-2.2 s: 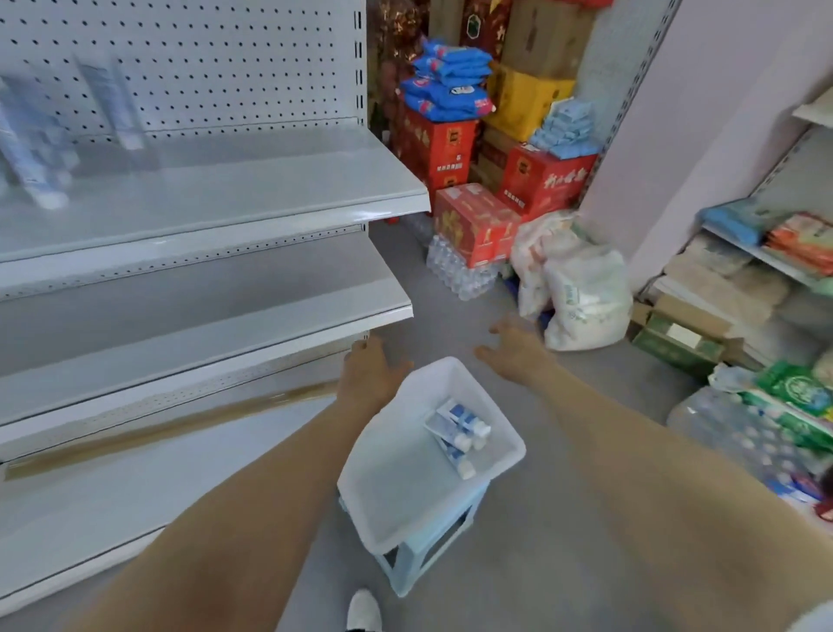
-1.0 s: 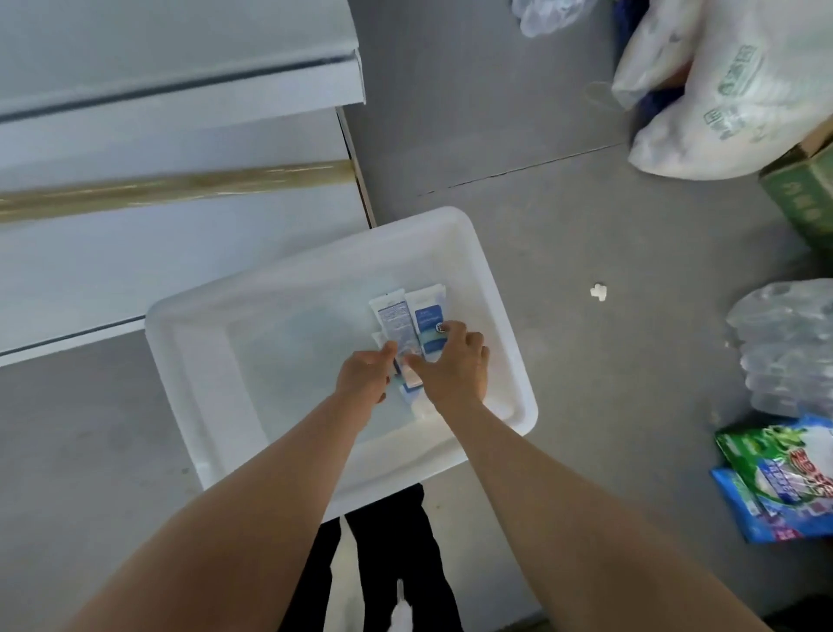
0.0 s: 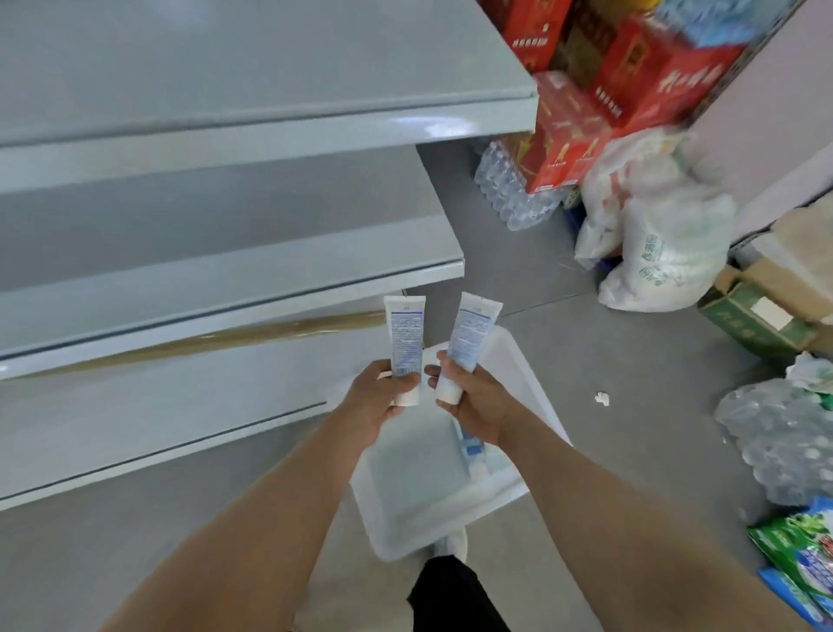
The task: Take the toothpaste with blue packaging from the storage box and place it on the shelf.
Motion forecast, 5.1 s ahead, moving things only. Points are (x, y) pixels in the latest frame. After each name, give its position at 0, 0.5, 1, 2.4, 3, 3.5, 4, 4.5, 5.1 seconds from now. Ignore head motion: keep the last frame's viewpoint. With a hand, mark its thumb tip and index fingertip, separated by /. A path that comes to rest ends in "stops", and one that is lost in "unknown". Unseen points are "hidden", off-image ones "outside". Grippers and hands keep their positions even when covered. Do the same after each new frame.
blue and white toothpaste tube: (406, 347) (109, 231) outside outside outside outside outside outside outside
blue and white toothpaste tube: (467, 344) (149, 281) outside outside outside stops
left hand: (419, 377)/(407, 365) (145, 304)/(139, 257) outside outside outside outside outside outside outside
right hand: (441, 358)/(434, 356) (179, 299)/(205, 263) outside outside outside outside outside outside outside

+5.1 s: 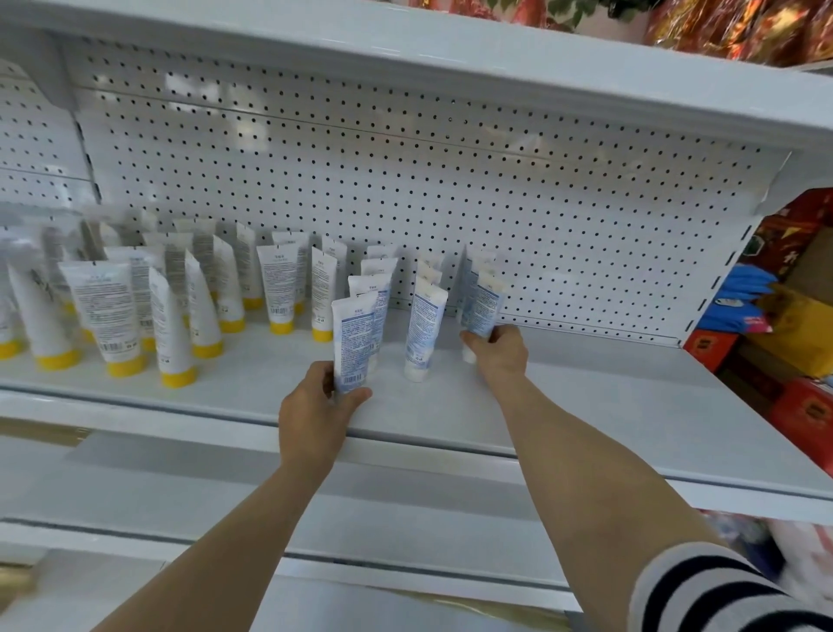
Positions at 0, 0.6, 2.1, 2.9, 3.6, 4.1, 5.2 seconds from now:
blue and white toothpaste tube: hidden hidden outside outside outside outside (428, 541)
blue and white toothpaste tube: hidden hidden outside outside outside outside (600, 520)
left hand: (366, 389)/(340, 372) (366, 387)/(341, 373) outside outside outside outside (463, 601)/(444, 583)
right hand: (463, 332)/(484, 338) (476, 351)/(507, 347) outside outside outside outside (575, 563)/(557, 535)

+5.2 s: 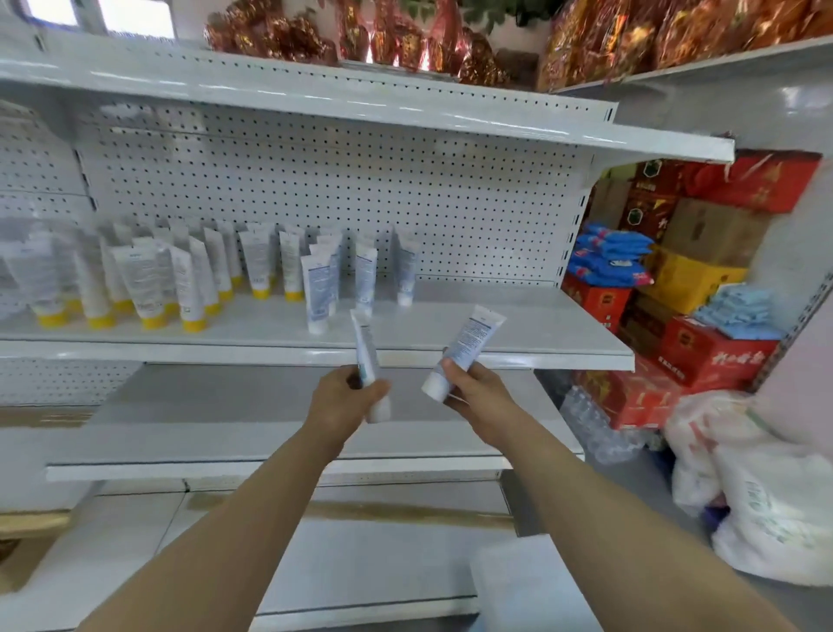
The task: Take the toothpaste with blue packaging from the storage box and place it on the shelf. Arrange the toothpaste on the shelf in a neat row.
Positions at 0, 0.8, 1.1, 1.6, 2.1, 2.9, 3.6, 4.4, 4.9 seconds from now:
blue and white toothpaste tube: (370, 365) (372, 283) (372, 283) (370, 282) (370, 282) (370, 278) (369, 278) (208, 284) (208, 284)
blue and white toothpaste tube: (463, 352) (430, 280) (419, 281) (412, 286) (412, 284) (411, 283) (412, 282) (385, 278) (385, 278)
left hand: (388, 383)/(379, 381) (377, 313)/(374, 304) (376, 317)/(368, 308) (377, 324)/(366, 310) (375, 324)/(366, 311) (374, 324)/(366, 311) (376, 326)/(364, 311) (150, 308)/(130, 253) outside
right hand: (443, 362)/(439, 359) (419, 293)/(422, 288) (409, 292)/(412, 286) (403, 298)/(407, 294) (401, 299)/(405, 296) (401, 299)/(405, 300) (397, 301)/(410, 295) (249, 275)/(276, 237) (21, 267)/(45, 206)

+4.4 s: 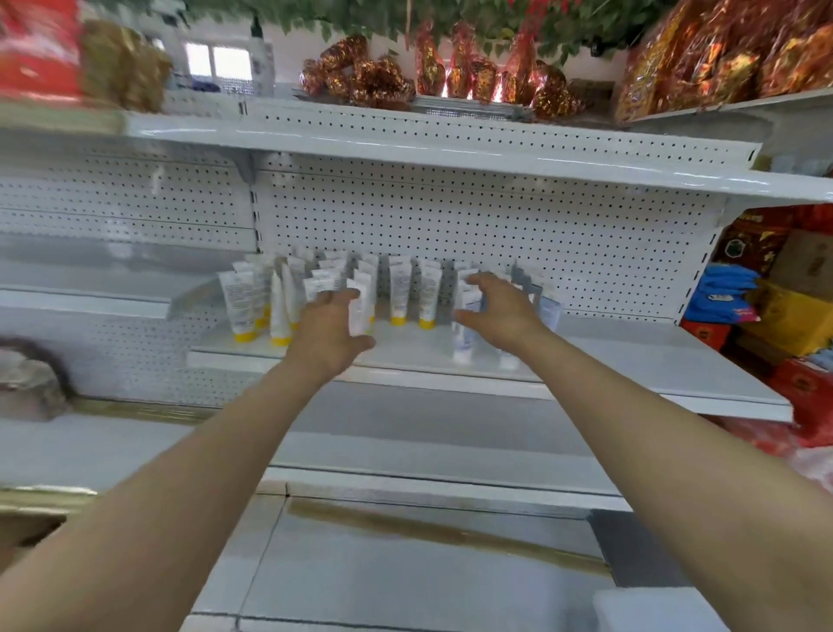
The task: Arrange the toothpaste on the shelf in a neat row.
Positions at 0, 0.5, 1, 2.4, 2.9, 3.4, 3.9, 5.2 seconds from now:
white tube with yellow cap: hidden hidden hidden (285, 256) (293, 263) (299, 260) (299, 260) (273, 234)
white tube with yellow cap: hidden hidden hidden (260, 267) (260, 267) (260, 267) (260, 267) (245, 254)
white tube with yellow cap: hidden hidden hidden (296, 276) (296, 276) (296, 276) (296, 276) (283, 264)
left hand: (373, 339)/(354, 291) (246, 316)/(229, 265) (251, 231)/(239, 209) (273, 233)/(277, 244) (268, 249)/(280, 248) (282, 245)/(279, 240) (284, 248)/(284, 244) (268, 242)/(266, 257)
right hand: (452, 314)/(467, 279) (313, 306)/(322, 255) (286, 235)/(297, 212) (282, 239)/(291, 247) (307, 248)/(301, 249) (305, 246)/(304, 244) (305, 246)/(304, 244) (281, 250)/(282, 257)

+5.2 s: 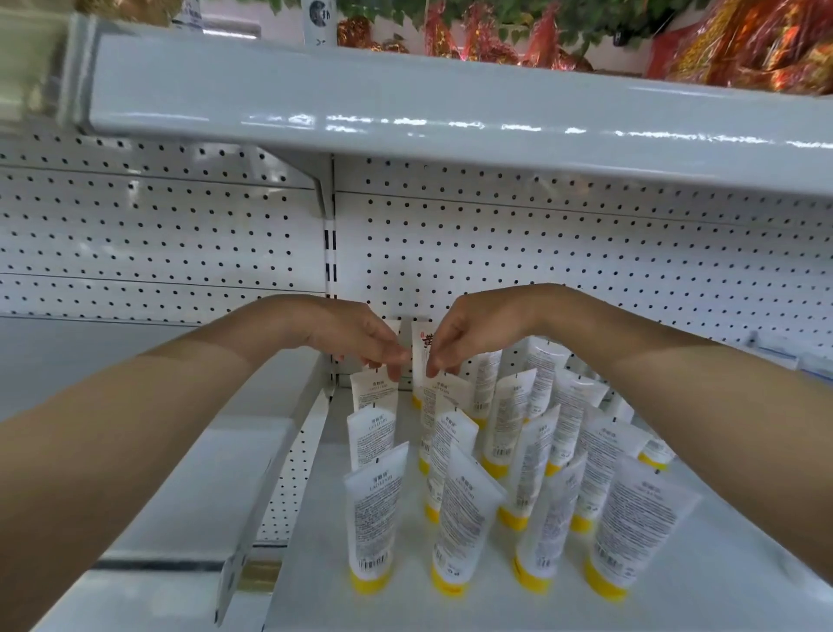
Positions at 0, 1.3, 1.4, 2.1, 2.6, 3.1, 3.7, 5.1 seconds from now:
white tube with yellow cap: (374, 391) (385, 377) (383, 378) (398, 367) stops
white tube with yellow cap: (445, 399) (435, 384) (435, 385) (436, 375) stops
white tube with yellow cap: (371, 434) (371, 434) (371, 434) (371, 434) (371, 435) (387, 426) (384, 410) (401, 400)
white tube with yellow cap: (449, 443) (449, 443) (449, 443) (449, 443) (450, 445) (455, 432) (443, 417) (440, 396)
left hand: (414, 356)/(400, 378) (388, 347)/(390, 341) (386, 348)/(388, 341) (415, 381)/(415, 376) (414, 410)/(399, 418) (388, 403)/(393, 394) (389, 383)/(389, 374) (367, 466)/(400, 468)
right hand: (432, 364)/(428, 373) (432, 350)/(429, 345) (431, 351)/(428, 346) (436, 377)/(439, 383) (476, 404)/(440, 414) (453, 405)/(448, 395) (438, 380)/(436, 374) (471, 473)/(458, 459)

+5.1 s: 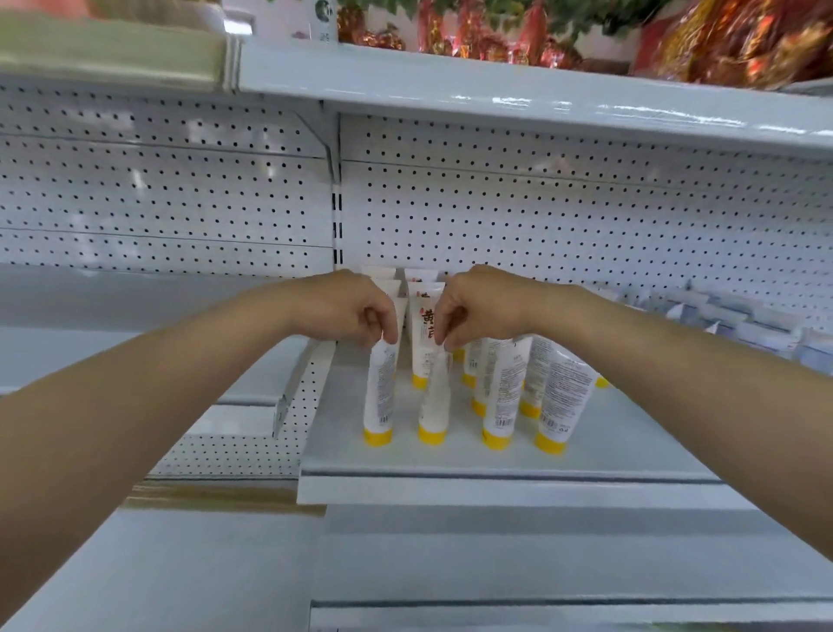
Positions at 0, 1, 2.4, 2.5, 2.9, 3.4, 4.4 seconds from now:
white tube with yellow cap: (380, 387) (381, 358) (384, 366) stops
white tube with yellow cap: (436, 388) (435, 367) stops
white tube with yellow cap: (565, 396) (565, 396) (565, 396) (565, 396) (565, 391) (554, 394) (548, 406)
left hand: (372, 343)/(395, 343) (390, 320)/(389, 313) (404, 315)/(402, 301) (437, 304)/(432, 291) (544, 341)/(537, 334) (537, 349)/(528, 331) (502, 361)/(502, 350)
right hand: (446, 349)/(436, 342) (433, 323)/(435, 319) (453, 304)/(455, 298) (471, 293)/(475, 289) (576, 333)/(565, 333) (592, 347)/(560, 353) (564, 362)/(562, 357)

